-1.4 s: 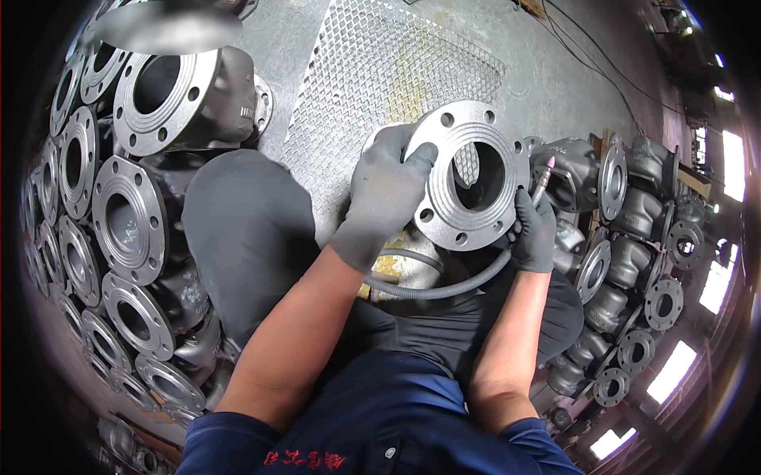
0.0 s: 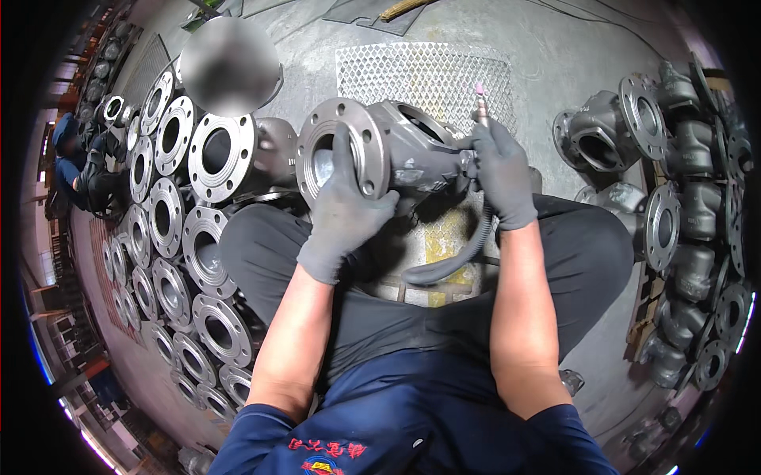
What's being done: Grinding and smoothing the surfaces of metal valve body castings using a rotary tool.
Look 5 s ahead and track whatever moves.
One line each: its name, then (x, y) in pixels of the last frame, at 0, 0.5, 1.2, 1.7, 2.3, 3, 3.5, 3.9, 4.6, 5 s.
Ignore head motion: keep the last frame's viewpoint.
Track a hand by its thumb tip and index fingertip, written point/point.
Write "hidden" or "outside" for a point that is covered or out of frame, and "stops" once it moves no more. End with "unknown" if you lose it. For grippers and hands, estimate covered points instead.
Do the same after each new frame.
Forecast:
grey flanged valve body casting: (398, 154) (378, 159) (373, 159) (377, 154) (378, 153) (383, 154) (379, 155) (379, 157) stops
rotary grinder with pink tip and hose: (483, 116) (418, 190) (407, 184) (419, 174) (387, 188) (422, 190) (417, 192) (410, 191) (462, 184) (474, 186)
left hand: (391, 200)/(337, 129) (360, 202)/(309, 137) (378, 193)/(314, 141) (383, 185)/(320, 137) (379, 187)/(330, 131) (371, 182)/(320, 127) (367, 181)/(323, 129) (358, 176)/(326, 127) (337, 156)/(296, 133) (324, 194)/(288, 156)
right hand: (472, 133)/(463, 130) (428, 207)/(421, 178) (417, 206)/(413, 173) (419, 197)/(423, 167) (396, 211)/(399, 170) (417, 207)/(425, 181) (420, 207)/(425, 179) (406, 209)/(407, 186) (460, 201)/(458, 181) (476, 202)/(472, 182)

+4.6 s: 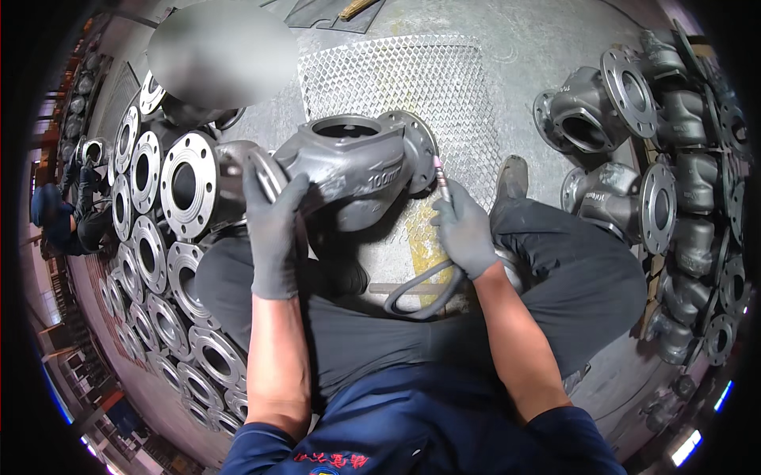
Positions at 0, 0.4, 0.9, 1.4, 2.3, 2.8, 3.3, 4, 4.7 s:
grey flanged valve body casting: (342, 169) (345, 172) (346, 172) (329, 173) (324, 171) (328, 171) (338, 172) (345, 188) (351, 196)
rotary grinder with pink tip and hose: (442, 185) (457, 186) (465, 170) (399, 140) (403, 140) (403, 141) (402, 146) (404, 151) (400, 168)
left hand: (302, 177)/(262, 155) (296, 216)/(256, 180) (318, 229)/(264, 185) (331, 225)/(271, 178) (338, 223)/(282, 168) (337, 224)/(274, 171) (331, 226)/(274, 182) (327, 260)/(266, 214) (382, 271)/(302, 224)
right hand: (441, 205)/(438, 183) (460, 202)/(454, 180) (469, 185)/(465, 166) (414, 146)/(405, 139) (417, 146)/(411, 139) (419, 147)/(411, 138) (422, 151)/(413, 143) (427, 155)/(419, 153) (393, 183)/(404, 184)

